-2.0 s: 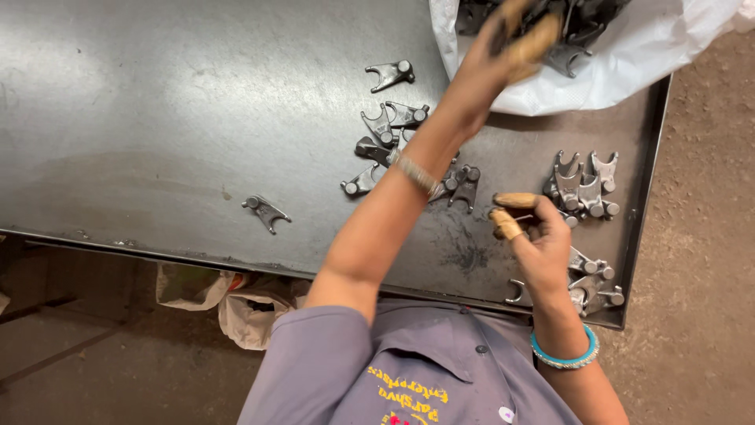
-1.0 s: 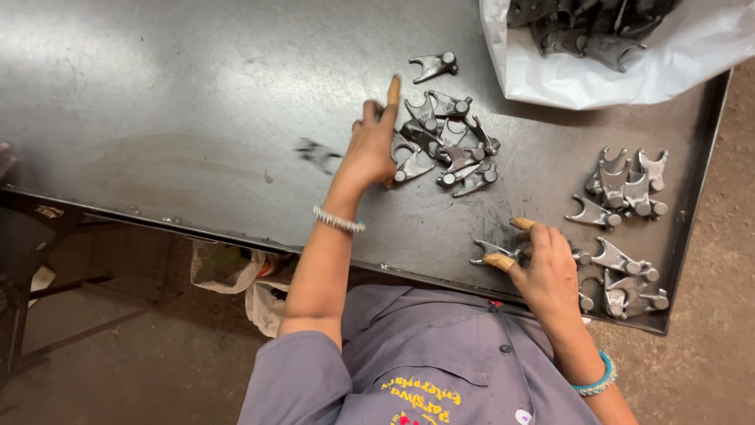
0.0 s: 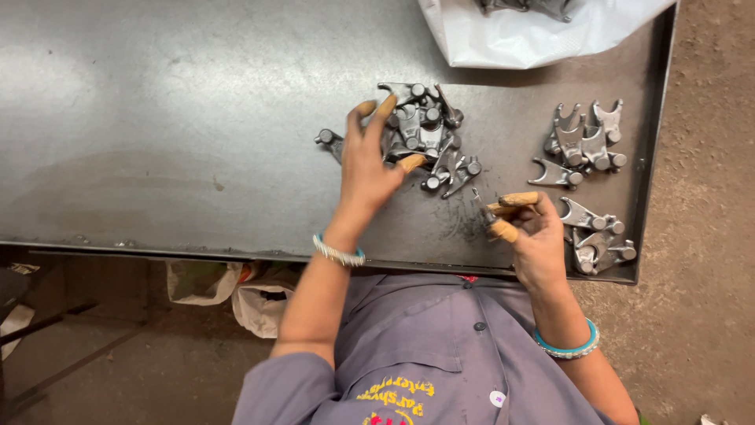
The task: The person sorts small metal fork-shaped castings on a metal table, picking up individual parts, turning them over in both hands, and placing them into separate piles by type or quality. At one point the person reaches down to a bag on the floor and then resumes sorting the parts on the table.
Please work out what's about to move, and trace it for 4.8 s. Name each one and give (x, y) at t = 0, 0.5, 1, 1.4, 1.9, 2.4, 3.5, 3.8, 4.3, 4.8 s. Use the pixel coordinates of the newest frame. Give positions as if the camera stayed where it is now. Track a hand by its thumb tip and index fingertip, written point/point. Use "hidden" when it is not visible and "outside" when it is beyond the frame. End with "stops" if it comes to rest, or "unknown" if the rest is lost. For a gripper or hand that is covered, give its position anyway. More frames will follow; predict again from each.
grey metal shift fork: (332, 144) (332, 144) (332, 144) (332, 144) (332, 144) (352, 154) (375, 165) stops
grey metal shift fork: (487, 213) (495, 203) (493, 207) (479, 211) (367, 195) (344, 170) (374, 186) stops
grey metal shift fork: (462, 175) (462, 175) (462, 175) (462, 175) (462, 175) (463, 204) (580, 135) stops
grey metal shift fork: (442, 171) (442, 171) (442, 171) (442, 171) (442, 171) (442, 171) (443, 178) (466, 206) (472, 216) (601, 155)
grey metal shift fork: (361, 166) (361, 166) (361, 166) (361, 166) (361, 166) (361, 166) (404, 188) stops
left hand: (417, 157)/(392, 99) (447, 205)/(443, 179) (448, 199)/(461, 193) (457, 202)/(467, 192) (365, 156)/(381, 144) (382, 182)/(336, 135) (390, 196)/(352, 150) (394, 196)/(351, 148) stops
right hand: (498, 221)/(509, 204) (523, 203)/(513, 203) (511, 212)/(513, 203) (475, 229)/(503, 207) (464, 196)/(481, 156) (463, 218)/(485, 183) (472, 179)/(453, 151) (474, 201)/(480, 172) (474, 228)/(488, 200) (579, 155)/(603, 148)

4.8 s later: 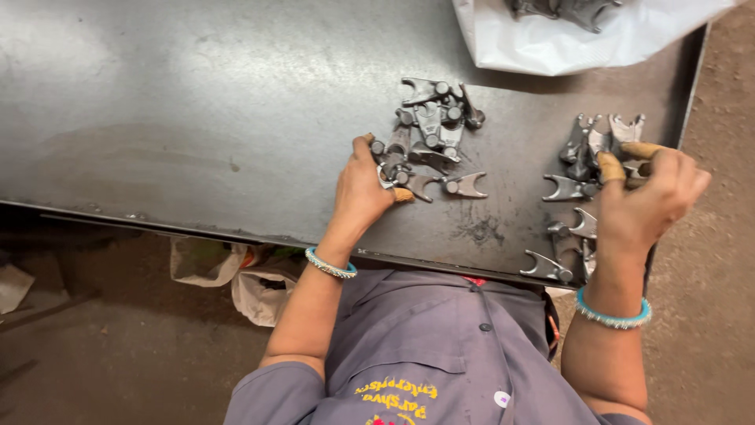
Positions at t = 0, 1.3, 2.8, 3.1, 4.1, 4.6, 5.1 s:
grey metal shift fork: (387, 177) (426, 216) (401, 195) (398, 192) (449, 216) (398, 174) (394, 165)
grey metal shift fork: (619, 165) (620, 139) stops
grey metal shift fork: (466, 185) (505, 213) hidden hidden hidden hidden hidden
grey metal shift fork: (416, 184) (416, 184) (470, 198) (468, 199) (488, 211) hidden hidden
dark grey metal shift fork: hidden (417, 140) (417, 140) (417, 140) (417, 140) (425, 147) (434, 155)
left hand: (407, 188)/(367, 136) (457, 219)/(447, 193) (418, 189)/(428, 180) (411, 189)/(416, 167) (456, 206)/(468, 201) (429, 193)/(423, 152) (424, 176)/(411, 139)
right hand: (595, 165)/(621, 160) (531, 205)/(527, 183) (471, 220)/(484, 185) (463, 213)/(470, 188) (489, 224)/(497, 196) (463, 214)/(479, 183) (476, 215)/(490, 196)

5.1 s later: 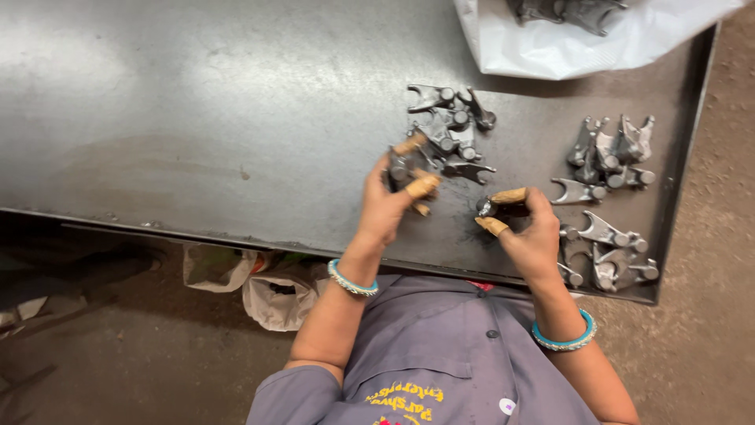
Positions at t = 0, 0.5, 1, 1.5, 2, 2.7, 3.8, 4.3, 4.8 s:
grey metal shift fork: (401, 171) (419, 177) (426, 196) (460, 244) (454, 239) (423, 200) (421, 197) (437, 173) hidden
grey metal shift fork: (470, 172) (482, 179) (490, 184) (490, 184) (490, 184) (490, 184) (507, 211) (518, 214) (530, 214)
grey metal shift fork: (488, 209) (514, 225) (515, 224) (510, 222) (509, 225) (602, 149) (581, 151) stops
dark grey metal shift fork: (440, 159) (453, 170) (464, 196) stops
left hand: (431, 181)/(418, 145) (446, 194)/(434, 158) (454, 211)/(451, 179) (465, 209)/(482, 228) (459, 204)/(479, 222) (441, 200)/(451, 183) (441, 201)/(444, 181) (465, 175)/(466, 154) unknown
right hand: (484, 220)/(498, 201) (540, 223)/(533, 197) (541, 222)/(535, 191) (529, 220)/(523, 196) (531, 228)/(521, 217) (622, 144)/(647, 150) (513, 238)/(527, 224) (520, 243)/(548, 214) (524, 244)/(558, 212)

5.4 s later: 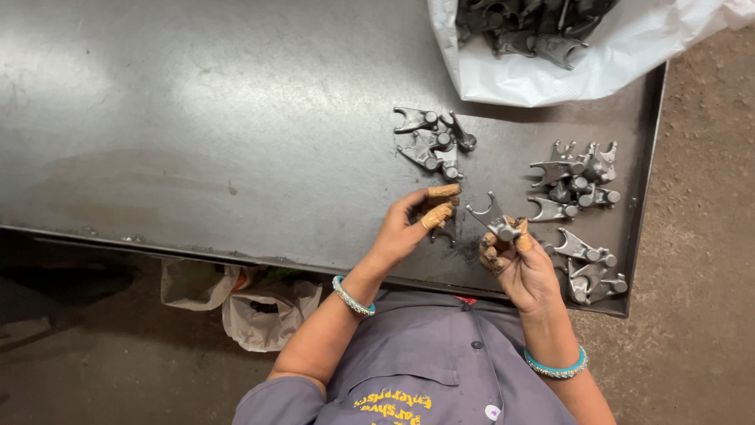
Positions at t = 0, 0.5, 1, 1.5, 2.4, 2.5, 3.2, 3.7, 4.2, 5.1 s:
grey metal shift fork: (494, 220) (474, 225) (322, 234) hidden hidden hidden hidden hidden hidden hidden
dark grey metal shift fork: (444, 227) (438, 233) (434, 238) (453, 227) (452, 233) (453, 234) (482, 234) (478, 234) (567, 187) hidden
grey metal shift fork: (415, 119) (415, 119) (415, 119) (415, 119) (415, 119) (417, 121) (431, 162) stops
shiny metal shift fork: hidden hidden hidden hidden (445, 161) (445, 161) (457, 195) (461, 205) stops
grey metal shift fork: hidden hidden hidden hidden (418, 149) (420, 150) (434, 186) hidden hidden hidden
left hand: (447, 212)/(454, 189) (447, 229)/(447, 220) (309, 227)/(306, 228) outside (409, 180)/(396, 94) (421, 177)/(420, 96) (430, 202)/(436, 146) (457, 233)/(457, 217) (423, 200)/(414, 179) (437, 208)/(430, 179)
right hand: (522, 227)/(502, 224) (494, 225)/(475, 222) (453, 237)/(459, 204) (459, 235)/(467, 206) (471, 246)/(472, 229) (464, 245)/(478, 223) (504, 235)/(510, 207) (500, 234)/(500, 207) (563, 199)/(586, 188) (476, 201)/(488, 178)

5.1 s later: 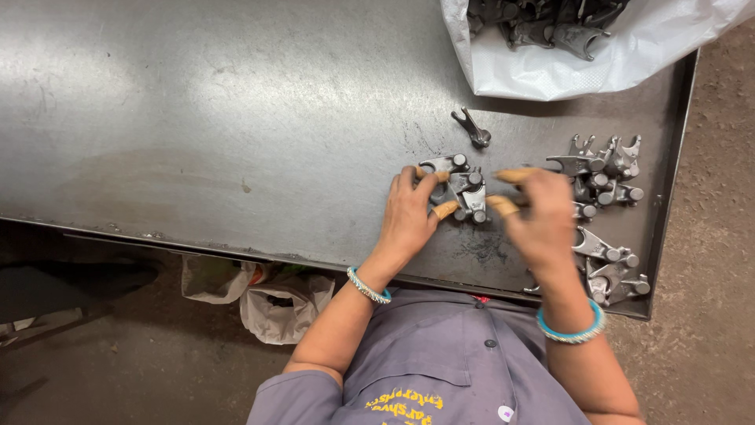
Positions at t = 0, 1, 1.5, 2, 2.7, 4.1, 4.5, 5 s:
grey metal shift fork: (444, 165) (447, 171) (311, 233) hidden hidden hidden hidden hidden
dark grey metal shift fork: (461, 182) (461, 182) (461, 182) (461, 182) (461, 182) (503, 229) (502, 226) (506, 236)
left hand: (452, 206)/(444, 177) (447, 174)/(437, 165) (324, 204)/(309, 208) unknown
right hand: (492, 199)/(504, 176) (541, 195)/(559, 178) (555, 193)/(572, 173) (547, 191)/(566, 176) (533, 190)/(552, 171) (523, 237)/(529, 217) (529, 231)/(513, 220) (533, 229)/(510, 228)

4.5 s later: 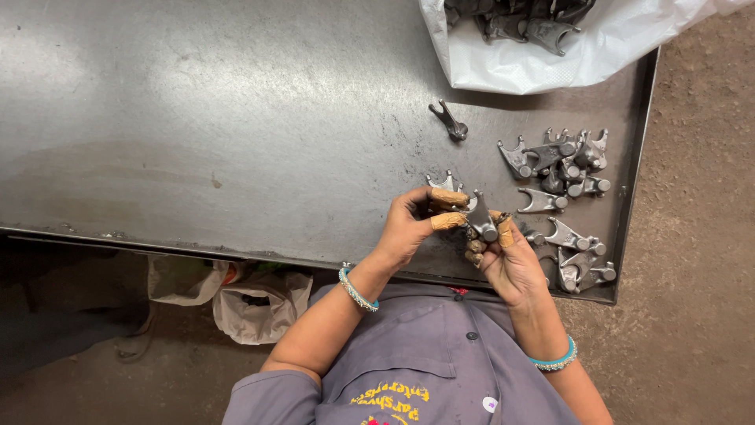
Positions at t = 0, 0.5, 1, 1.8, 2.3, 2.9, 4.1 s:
dark grey metal shift fork: (480, 218) (484, 228) (470, 230) (551, 153) stops
shiny metal shift fork: (461, 200) (461, 200) (461, 200) (461, 200) (488, 214) (495, 220) (474, 218)
grey metal shift fork: (444, 187) (444, 187) (444, 187) (445, 193) (442, 194) (464, 185) (464, 185)
left hand: (456, 218)/(459, 199) (452, 221)/(453, 211) (443, 216)/(443, 224) (435, 216)/(439, 181) (434, 220)/(438, 187) (458, 226)/(460, 192) (450, 222)/(450, 210)
right hand: (506, 223)/(490, 212) (509, 220)/(487, 220) (501, 226)/(484, 218) (452, 215)/(486, 192) (479, 224)/(515, 202) (517, 223)/(505, 216) (482, 244)/(489, 214)

